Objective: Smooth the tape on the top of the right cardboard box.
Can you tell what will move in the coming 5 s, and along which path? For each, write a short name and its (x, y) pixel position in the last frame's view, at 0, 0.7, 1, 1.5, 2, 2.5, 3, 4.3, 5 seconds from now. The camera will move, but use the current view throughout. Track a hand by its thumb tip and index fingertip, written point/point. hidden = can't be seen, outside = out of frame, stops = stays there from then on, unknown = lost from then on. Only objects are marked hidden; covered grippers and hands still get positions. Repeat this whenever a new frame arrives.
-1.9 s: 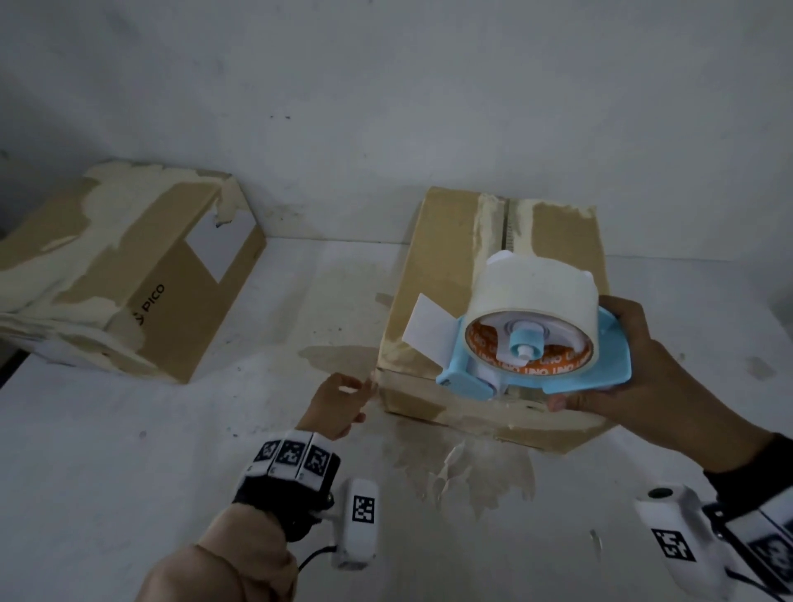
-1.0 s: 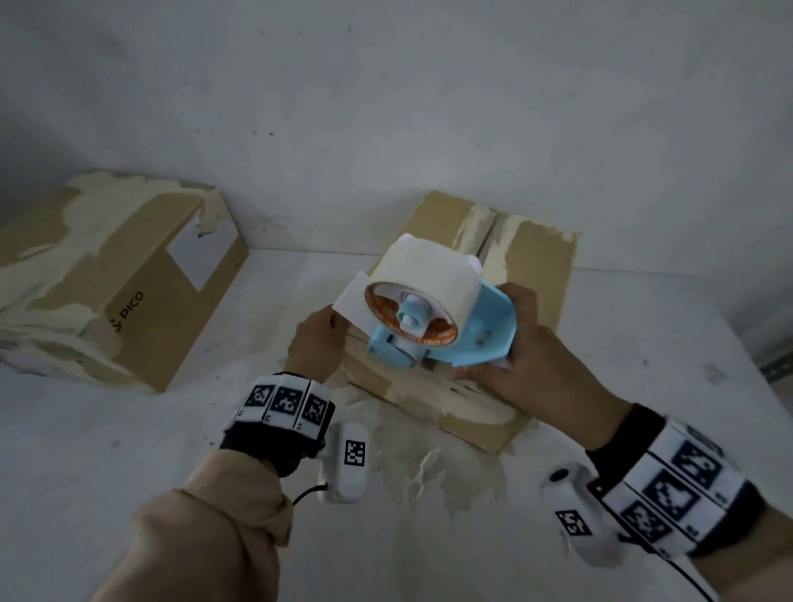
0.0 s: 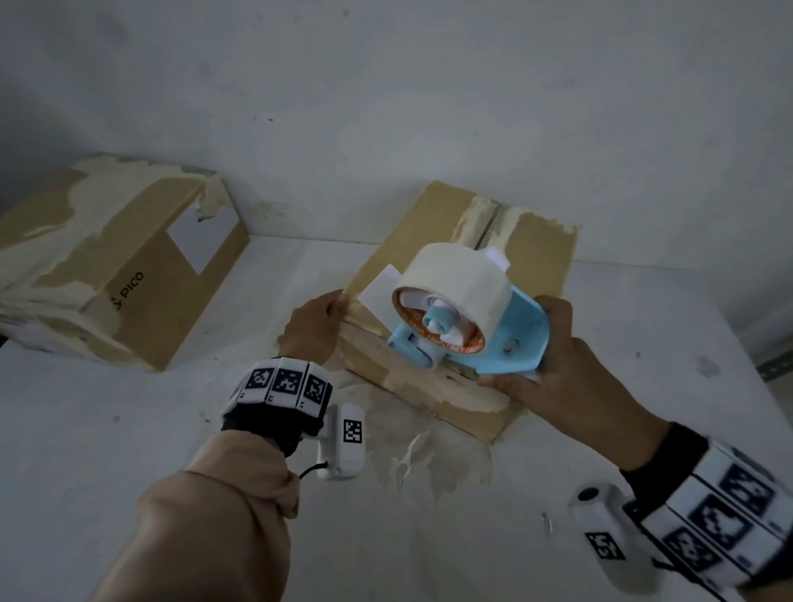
blue and white tape dispenser: (460, 318) (549, 346) (551, 346) (519, 336) (598, 373) (641, 399) (651, 439) (567, 456) (567, 456)
left hand: (338, 292)/(342, 295) (342, 292)/(336, 285) (438, 351)/(429, 316) (429, 340)/(418, 314) (435, 337)/(418, 300) (463, 355)/(418, 299) (475, 359)/(421, 301) (468, 339)/(456, 303) (402, 343)/(382, 341)
right hand: (477, 378)/(515, 315) (562, 421)/(604, 344) (575, 418)/(611, 336) (539, 403)/(581, 334) (606, 444)/(649, 360) (658, 480)/(674, 393) (641, 495)/(739, 428) (521, 449)/(548, 384) (514, 355)/(515, 318)

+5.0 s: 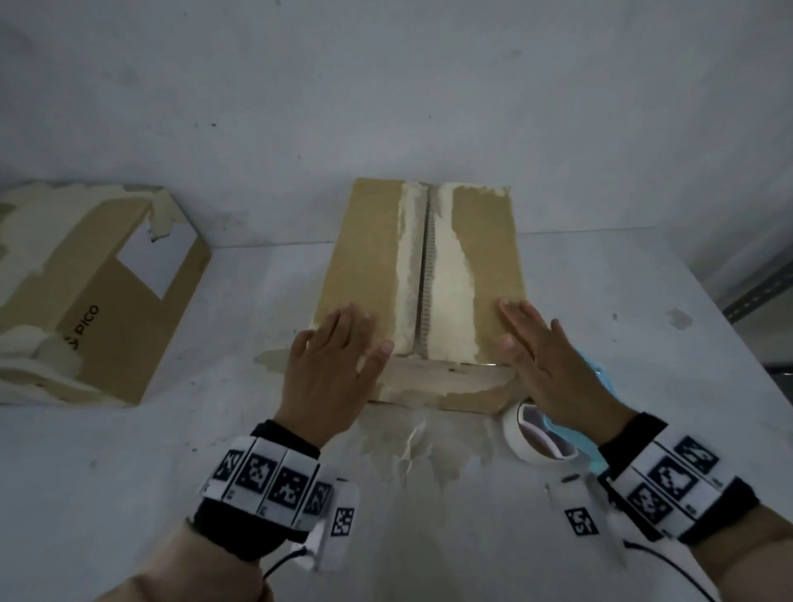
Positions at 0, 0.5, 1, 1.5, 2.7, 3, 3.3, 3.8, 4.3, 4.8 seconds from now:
left hand: (385, 340)/(364, 341) (415, 345)/(392, 331) (413, 376)/(396, 318) (439, 363)/(429, 315) (442, 358)/(420, 334) (428, 368)/(413, 289) (361, 362)/(345, 303) (355, 423)/(350, 334) (343, 375)/(358, 321) (356, 376)/(352, 327)
right hand: (498, 337)/(495, 299) (416, 345)/(431, 333) (432, 385)/(450, 329) (483, 363)/(486, 325) (539, 371)/(499, 336) (509, 312)/(481, 276) (404, 378)/(404, 342) (370, 378)/(384, 338) (344, 376)/(365, 333) (341, 393)/(359, 334)

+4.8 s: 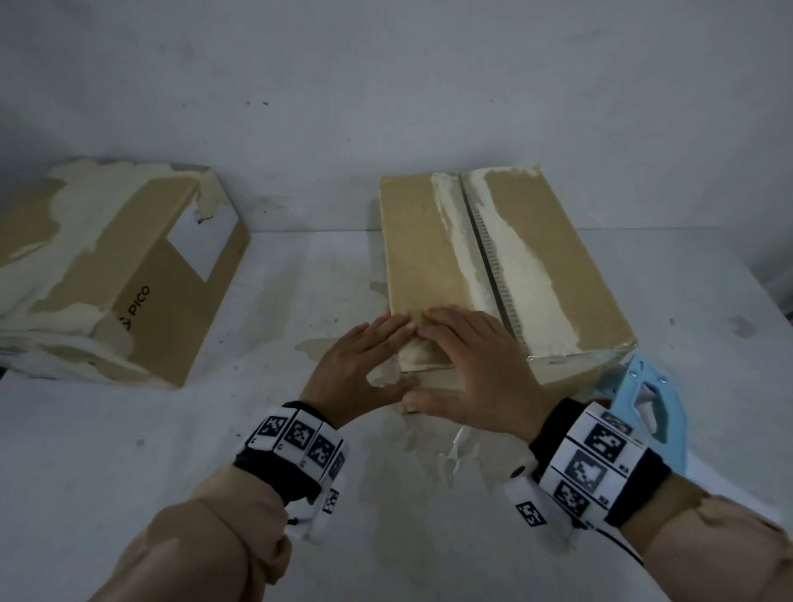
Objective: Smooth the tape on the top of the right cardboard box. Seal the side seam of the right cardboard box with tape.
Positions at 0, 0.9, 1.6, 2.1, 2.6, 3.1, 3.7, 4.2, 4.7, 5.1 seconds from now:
blue and white tape dispenser: (644, 410) (644, 410) (644, 410) (644, 410) (644, 410) (644, 410) (644, 410) (644, 410) (649, 386) (756, 210)
cardboard box with a torn centre seam: (494, 276) (494, 276) (494, 276) (494, 276) (494, 277) (493, 285) (496, 311) (513, 352) (516, 272) (516, 272)
left hand: (416, 372)/(410, 321) (414, 419)/(409, 322) (401, 310)/(395, 297) (442, 280)/(416, 238) (415, 218)/(397, 187) (414, 210)/(395, 186) (419, 275)/(401, 234) (396, 303)/(387, 262) (399, 305)/(383, 265) (419, 364)/(393, 298)
right hand: (403, 390)/(417, 329) (413, 391)/(420, 326) (439, 373)/(452, 330) (441, 387)/(452, 332) (450, 398)/(448, 335) (511, 316)/(525, 280) (520, 360)/(564, 340) (647, 429)/(657, 409) (665, 408)/(688, 375) (790, 247)/(716, 235)

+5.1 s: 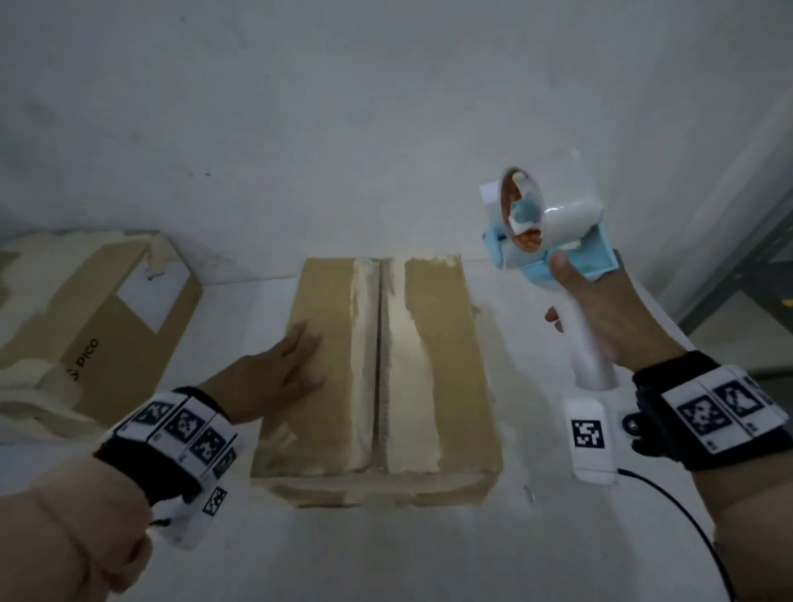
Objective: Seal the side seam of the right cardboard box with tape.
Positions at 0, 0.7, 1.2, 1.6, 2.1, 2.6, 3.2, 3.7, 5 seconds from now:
blue and white tape dispenser: (550, 230) (396, 195) (401, 173) (397, 190) (389, 200) (381, 208) (381, 234) (381, 248) (380, 245)
cardboard box with a torn centre seam: (379, 375) (379, 375) (379, 375) (379, 375) (379, 375) (379, 375) (379, 375) (379, 375) (367, 332)
left hand: (333, 375)/(321, 326) (319, 371)/(338, 350) (310, 210)/(345, 251) (337, 238)/(346, 248) (338, 257)/(343, 260) (326, 265)/(328, 271) (308, 280)/(307, 295) (318, 299)/(315, 310) (332, 311)/(308, 330)
right hand: (556, 252)/(540, 250) (407, 210)/(422, 210) (418, 191)/(433, 177) (413, 203)/(426, 184) (412, 209)/(425, 188) (405, 232)/(416, 187) (413, 260)/(412, 210) (401, 275)/(408, 225) (409, 284)/(409, 224)

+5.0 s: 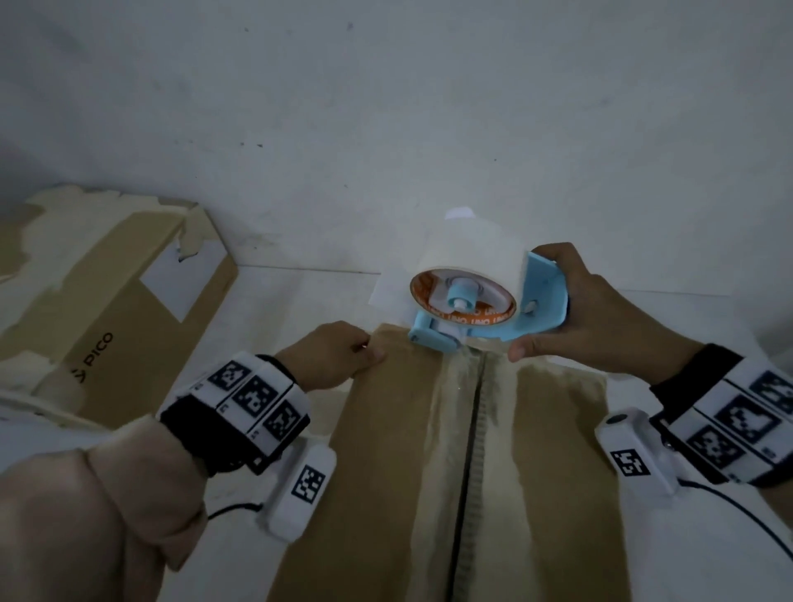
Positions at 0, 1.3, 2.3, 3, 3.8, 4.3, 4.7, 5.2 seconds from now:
blue and white tape dispenser: (473, 292) (477, 298) (563, 349) (560, 360) (659, 413) (629, 404) (680, 473) (672, 491)
cardboard box with a torn centre seam: (468, 474) (414, 498) (455, 565) outside (455, 573) (429, 516) (418, 498) (407, 494)
left hand: (385, 347)/(354, 370) (392, 337)/(396, 307) (490, 428)/(478, 368) (530, 508)/(501, 370) (512, 500)/(488, 356) (506, 475)/(502, 365) stops
right hand: (511, 359)/(519, 267) (495, 359)/(527, 317) (577, 436)/(634, 363) (579, 433)/(634, 364) (658, 507)/(745, 465) (627, 495)/(711, 447) (674, 584)/(773, 565) (662, 590)/(748, 553)

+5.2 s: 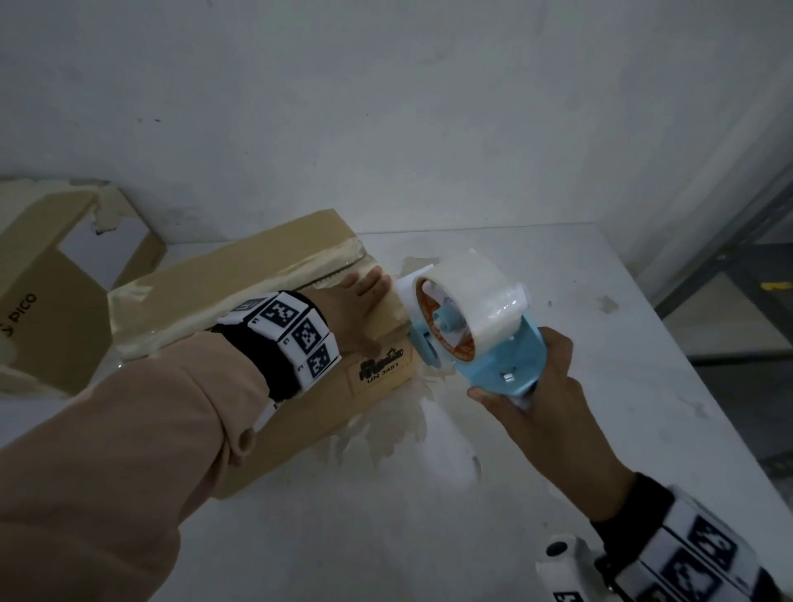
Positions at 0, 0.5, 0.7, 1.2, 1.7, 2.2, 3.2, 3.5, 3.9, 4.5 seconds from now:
blue and white tape dispenser: (475, 323) (452, 356) (501, 417) (498, 339) (508, 347) stops
cardboard box with a torn centre seam: (273, 345) (270, 344) (271, 342) (271, 342) (267, 337) (269, 336) (287, 326) (260, 336) stops
left hand: (383, 356)/(385, 275) (383, 357)/(383, 275) (383, 355)/(383, 275) (384, 355)/(393, 279) (389, 356)/(395, 278) (374, 301)/(374, 273) (348, 226)/(335, 249) (337, 256)/(356, 257) (316, 243)/(322, 247) (291, 231)/(291, 245)
right hand: (467, 388)/(512, 346) (470, 430)/(497, 370) (490, 465)/(539, 408) (503, 389)/(523, 347) (414, 340)/(454, 296) (399, 341)/(442, 294) (355, 283)/(386, 304) (348, 286)/(362, 257) (373, 299)/(402, 310) (381, 294)/(406, 295)

